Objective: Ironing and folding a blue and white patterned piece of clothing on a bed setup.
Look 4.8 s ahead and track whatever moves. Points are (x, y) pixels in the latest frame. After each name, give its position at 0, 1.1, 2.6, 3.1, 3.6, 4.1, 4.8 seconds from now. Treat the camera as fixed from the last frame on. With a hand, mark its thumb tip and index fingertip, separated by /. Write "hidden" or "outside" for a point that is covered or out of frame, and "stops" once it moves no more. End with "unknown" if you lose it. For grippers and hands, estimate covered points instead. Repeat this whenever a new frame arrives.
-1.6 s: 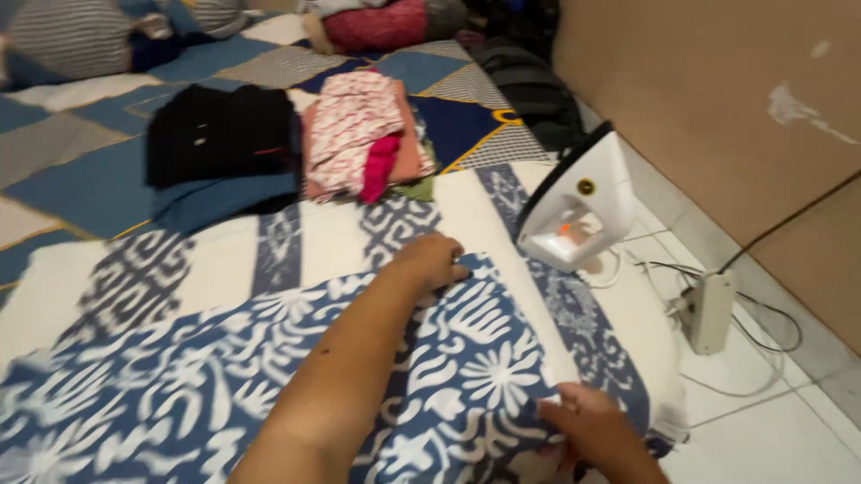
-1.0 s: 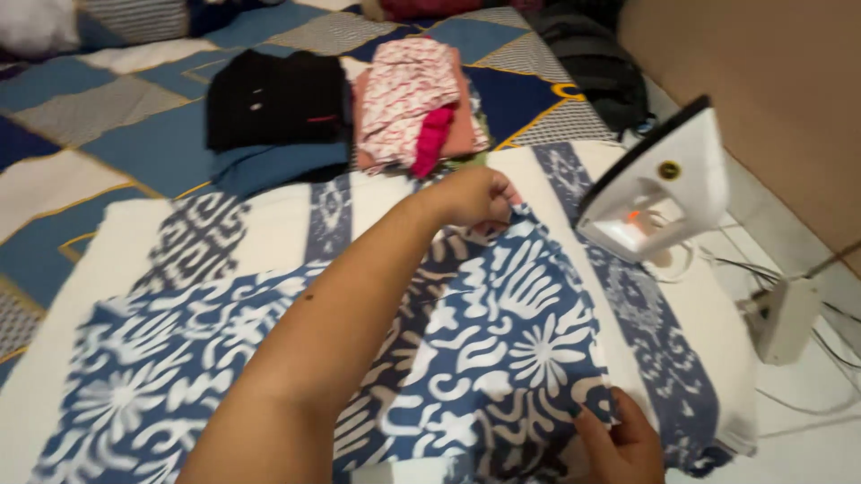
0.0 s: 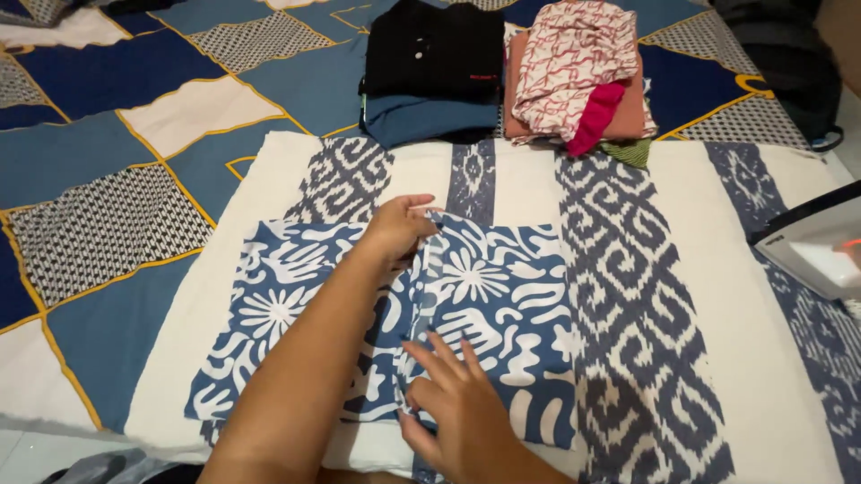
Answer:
blue and white patterned garment: (397, 329) (378, 324) (409, 311) (395, 329) (397, 316) (431, 307) (496, 282)
left hand: (433, 224)/(433, 200) (560, 459)/(549, 367) (424, 392)/(407, 360) (227, 436)/(256, 384) (315, 280)/(318, 301) (387, 242)/(391, 234) (422, 297)/(428, 306)
right hand: (408, 416)/(419, 407) (571, 273)/(576, 262) (405, 138)/(413, 143) (332, 199)/(349, 208) (525, 265)/(508, 282) (519, 237)/(515, 225) (601, 354)/(597, 338)

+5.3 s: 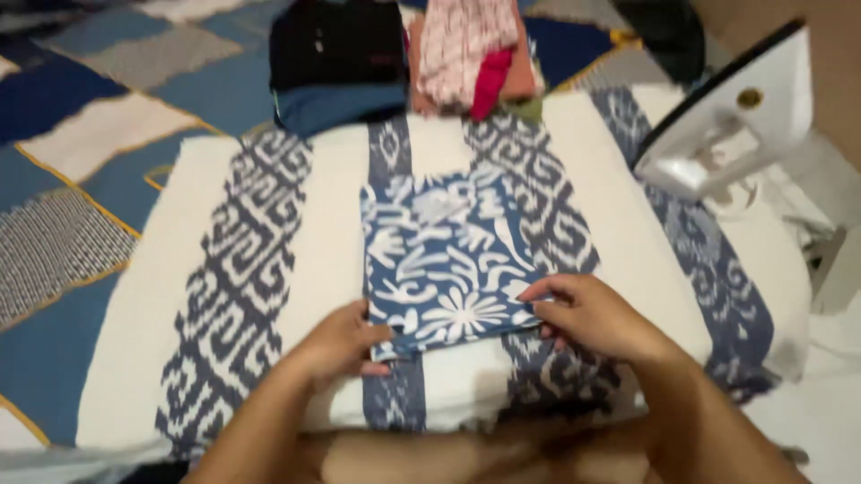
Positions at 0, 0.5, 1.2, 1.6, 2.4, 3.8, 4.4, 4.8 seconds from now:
white electric iron: (729, 118) (729, 118) (729, 118) (729, 118) hidden (425, 334) (459, 331) (476, 325)
left hand: (390, 328)/(390, 316) (487, 261)/(497, 234) (511, 272)/(513, 236) (514, 266)/(517, 214) (399, 358)/(375, 301) (323, 371)/(276, 322) (211, 375)/(214, 328) (219, 370)/(222, 325)
right hand: (536, 311)/(523, 306) (494, 363)/(489, 308) (495, 409)/(484, 335) (524, 362)/(525, 292) unknown

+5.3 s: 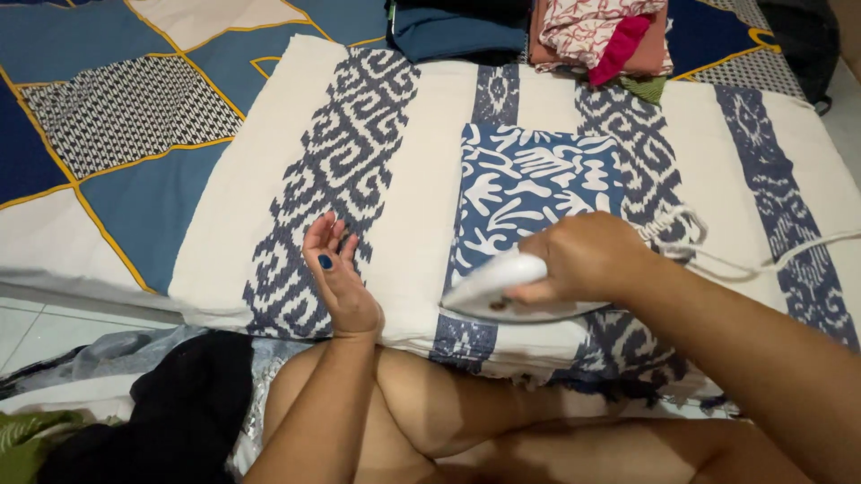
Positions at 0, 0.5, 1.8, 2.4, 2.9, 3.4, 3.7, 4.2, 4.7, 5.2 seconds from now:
white electric iron: (527, 286) (603, 319) (583, 293) (602, 272) (520, 172) (579, 288) (556, 212) (521, 193) (503, 153) (583, 223)
left hand: (323, 257)/(323, 219) (343, 252)/(333, 222) (408, 268)/(400, 255) (461, 297)/(456, 254) (460, 298)/(461, 280) (458, 301)/(430, 277) (458, 301)/(434, 279) (459, 301)/(433, 266) (463, 291)/(437, 258) (486, 226)/(455, 161)
right hand: (511, 291)/(524, 259) (603, 333)/(599, 299) (574, 306)/(582, 273) (582, 260)/(612, 256) (491, 163)/(518, 144) (565, 291)/(580, 276) (548, 177)/(568, 151) (504, 151)/(520, 130) (493, 118)/(506, 97) (559, 207)/(562, 169)

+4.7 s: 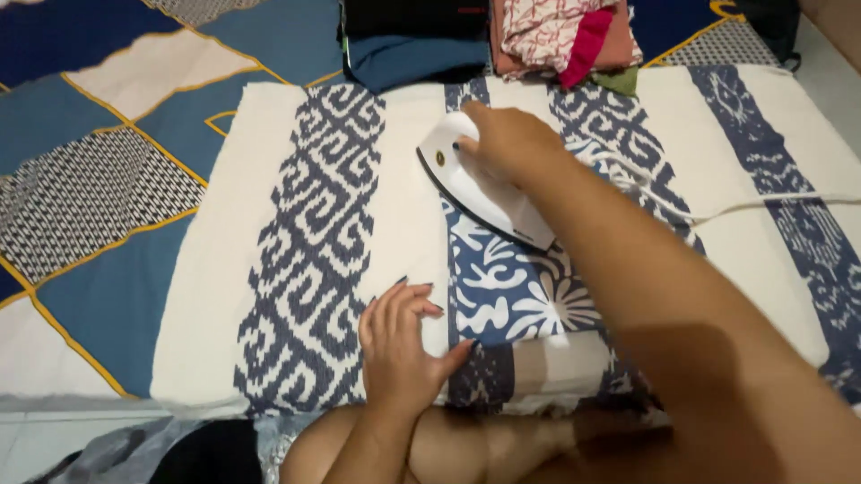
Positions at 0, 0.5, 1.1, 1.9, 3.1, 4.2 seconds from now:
white electric iron: (482, 181) (583, 252) (623, 172) (612, 146) (570, 166) (789, 60)
left hand: (466, 341)/(431, 313) (478, 266)/(432, 202) (491, 291)/(454, 193) (494, 297)/(443, 186) (490, 275)/(437, 180) (437, 182)/(427, 179)
right hand: (465, 147)/(474, 121) (554, 236)/(548, 192) (595, 144)/(607, 109) (576, 128)/(607, 105) (534, 146)/(561, 130) (796, 82)/(816, 71)

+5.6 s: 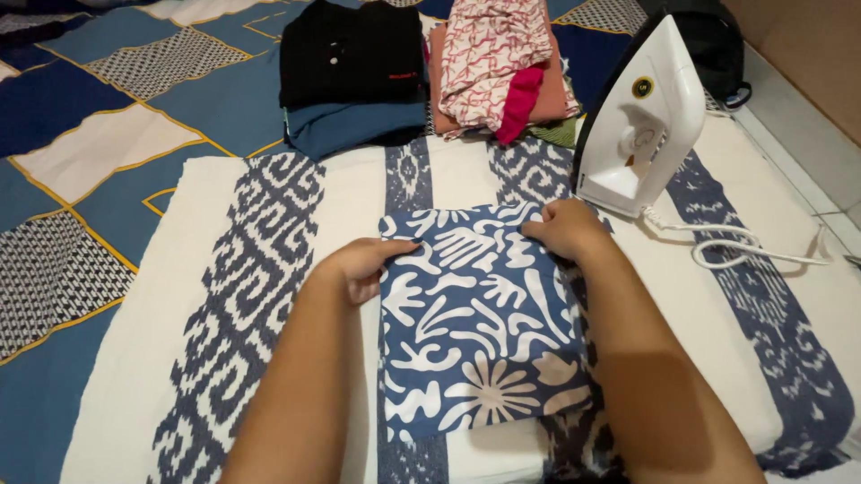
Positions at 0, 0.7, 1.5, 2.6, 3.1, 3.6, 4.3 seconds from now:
blue and white patterned garment: (479, 316) (470, 255) (465, 286) stops
white electric iron: (639, 121) (639, 121) (639, 121) hidden (473, 284) (508, 303) (567, 297)
left hand: (415, 248)/(419, 256) (391, 195)/(404, 198) (360, 399)/(387, 383) (332, 339)/(330, 313) (268, 338)/(268, 308) (289, 325)/(283, 308) (391, 327)/(386, 331)
right hand: (525, 230)/(548, 232) (523, 160)/(516, 160) (594, 385)/(564, 373) unknown

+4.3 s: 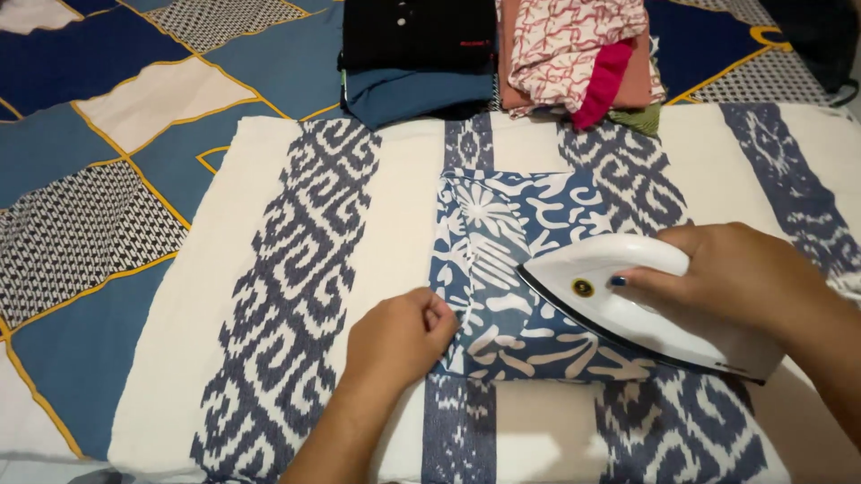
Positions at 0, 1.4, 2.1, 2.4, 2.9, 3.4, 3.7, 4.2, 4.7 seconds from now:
white electric iron: (643, 304) (467, 245) (486, 246) (575, 386) (542, 381) (657, 379) (603, 374) (559, 377) (519, 385)
left hand: (449, 319)/(442, 322) (334, 340)/(333, 332) (324, 333)/(323, 323) (318, 326)/(313, 314) (316, 323)/(311, 313) (458, 361)/(450, 345) (438, 362)/(434, 348) (416, 361)/(415, 317) (339, 350)/(333, 329)
right hand: (622, 284)/(656, 274) (455, 190)/(467, 150) (468, 202)/(487, 192) (583, 376)/(583, 338) (553, 377)/(550, 346) (668, 369)/(675, 341) (616, 363)/(619, 341) (568, 361)/(570, 342) (528, 369)/(529, 347)

